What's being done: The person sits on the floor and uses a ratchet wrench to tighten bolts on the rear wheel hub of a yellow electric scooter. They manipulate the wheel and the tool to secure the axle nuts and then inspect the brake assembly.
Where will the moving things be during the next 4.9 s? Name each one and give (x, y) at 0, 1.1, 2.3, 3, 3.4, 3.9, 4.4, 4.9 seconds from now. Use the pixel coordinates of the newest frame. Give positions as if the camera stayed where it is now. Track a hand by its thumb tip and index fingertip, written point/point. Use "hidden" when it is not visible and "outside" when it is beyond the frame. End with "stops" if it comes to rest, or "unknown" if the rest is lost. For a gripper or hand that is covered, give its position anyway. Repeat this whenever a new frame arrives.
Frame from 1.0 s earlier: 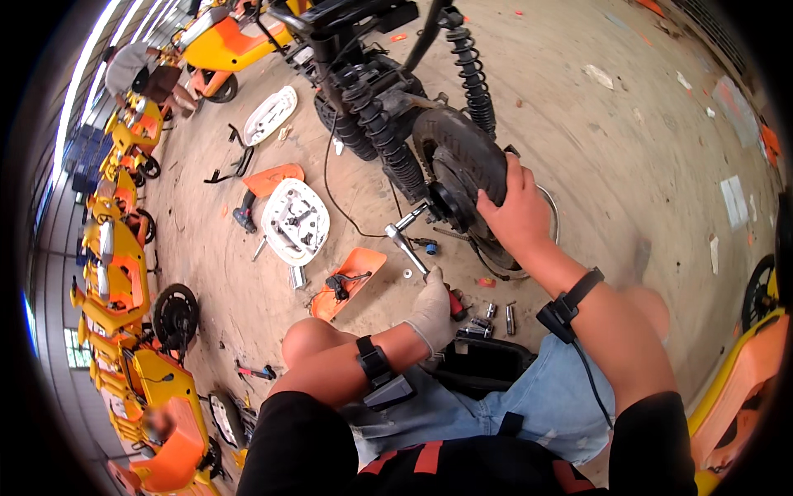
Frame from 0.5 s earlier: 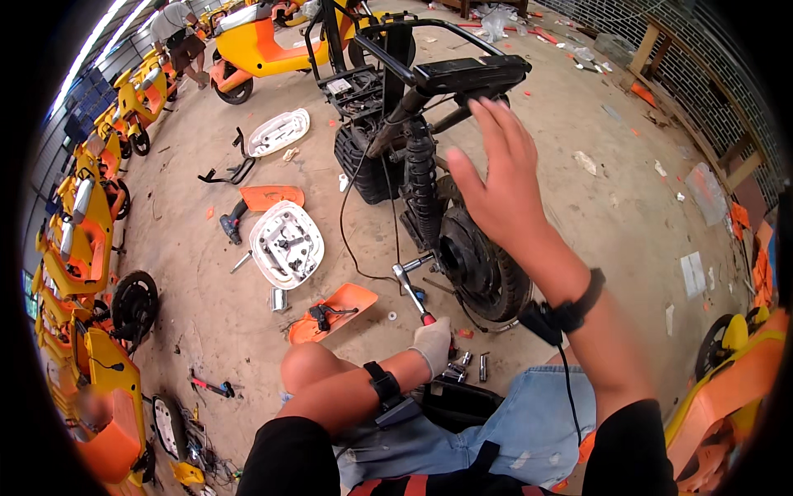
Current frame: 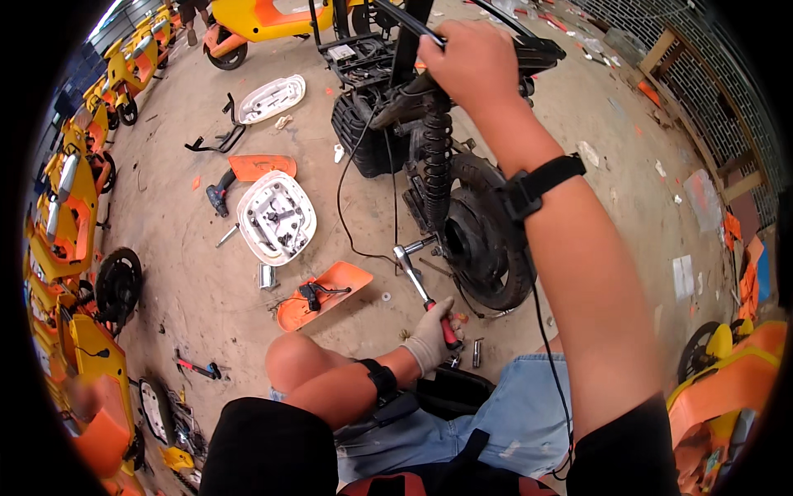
ratchet wrench with red and black handle: (423, 293) (427, 273) (423, 267) (424, 285) (415, 288) (422, 279) (417, 296) (414, 281)
left hand: (449, 297)/(451, 315) (437, 264)/(435, 283) (442, 255)/(434, 267) (445, 306)/(431, 304) (441, 304)/(435, 307) (443, 279)/(436, 282) (443, 312)/(434, 312) (436, 288)/(433, 290)
right hand: (427, 40)/(443, 43) (427, 32)/(443, 39) (430, 57)/(440, 45) (512, 218)/(540, 178) (501, 247)/(532, 211) stops

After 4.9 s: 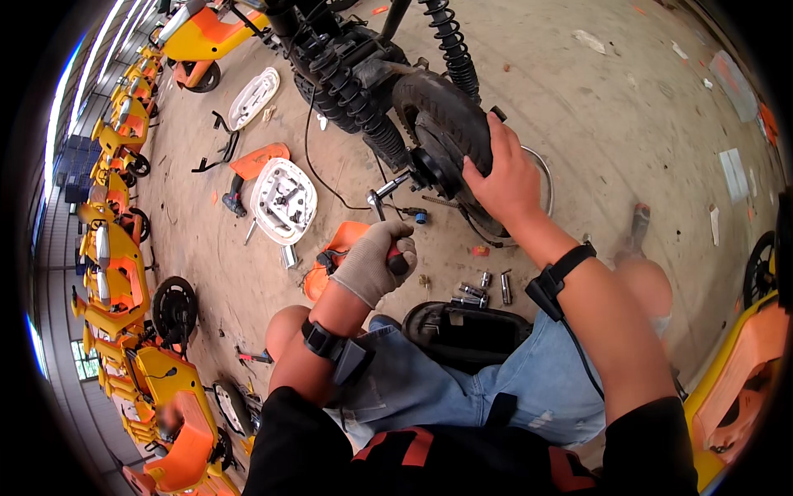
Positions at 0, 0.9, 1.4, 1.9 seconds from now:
ratchet wrench with red and black handle: (384, 226) (402, 232) (399, 220) (416, 238)
left hand: (412, 227)/(408, 230) (430, 235)/(424, 238) (432, 220)/(433, 221) (442, 240)/(437, 246)

